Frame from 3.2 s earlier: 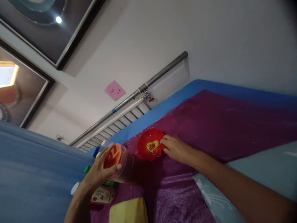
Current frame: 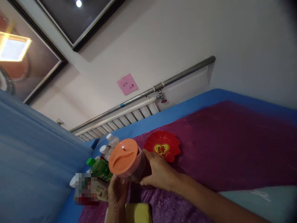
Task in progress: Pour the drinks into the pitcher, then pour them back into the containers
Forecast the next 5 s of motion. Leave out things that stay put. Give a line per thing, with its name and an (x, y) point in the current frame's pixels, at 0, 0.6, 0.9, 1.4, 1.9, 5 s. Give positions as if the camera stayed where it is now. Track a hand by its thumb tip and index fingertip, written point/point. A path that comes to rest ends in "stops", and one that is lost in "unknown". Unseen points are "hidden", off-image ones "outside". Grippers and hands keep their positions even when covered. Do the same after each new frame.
clear pitcher with orange lid: (129, 162) (131, 160) (132, 154) (133, 153) (135, 157) (136, 158)
right hand: (142, 183)/(139, 159) (142, 178)/(137, 154) (144, 171)/(140, 150) (144, 167)/(140, 149) (144, 168)/(143, 143) (148, 170)/(141, 145)

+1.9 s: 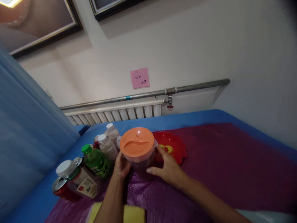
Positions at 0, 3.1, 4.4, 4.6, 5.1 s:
right hand: (148, 169)/(149, 142) (151, 171)/(148, 144) (159, 156)/(153, 140) stops

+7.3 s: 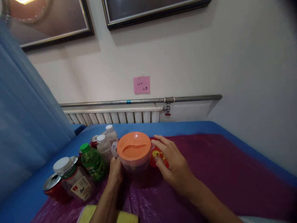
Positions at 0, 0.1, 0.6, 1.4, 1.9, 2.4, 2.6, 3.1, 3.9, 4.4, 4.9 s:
right hand: (160, 154)/(151, 143) (160, 157)/(147, 147) (158, 159)/(145, 148) (157, 155)/(151, 146) (157, 155)/(149, 148) (156, 155)/(148, 147) stops

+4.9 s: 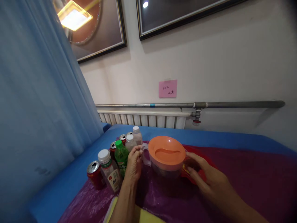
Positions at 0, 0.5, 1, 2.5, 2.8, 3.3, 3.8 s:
left hand: (143, 150)/(142, 147) (142, 153)/(141, 146) (141, 155)/(142, 145) (146, 149)/(148, 147) (145, 149)/(146, 147) (153, 159)/(152, 145) (151, 156)/(150, 145)
right hand: (190, 165)/(183, 153) (190, 166)/(183, 152) (190, 166)/(182, 150) (197, 167)/(187, 150) (193, 173)/(180, 156) stops

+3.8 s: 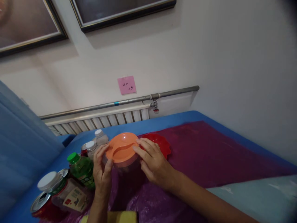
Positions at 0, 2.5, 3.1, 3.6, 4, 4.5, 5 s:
red scalloped plastic bowl: (155, 145) (155, 145) (155, 145) (155, 145) (154, 148) (164, 137) (168, 162)
clear tea bottle with white label and green neck band: (66, 196) (66, 196) (66, 199) outside outside outside outside
white tea bottle cap: (48, 181) (48, 181) (44, 181) (61, 214) (86, 210) outside outside
right hand: (146, 158)/(133, 147) (168, 132)/(161, 136) (165, 138)/(159, 140) (142, 173)/(136, 148) (164, 144)/(165, 140) (173, 138)/(175, 135) (184, 156)/(178, 149)

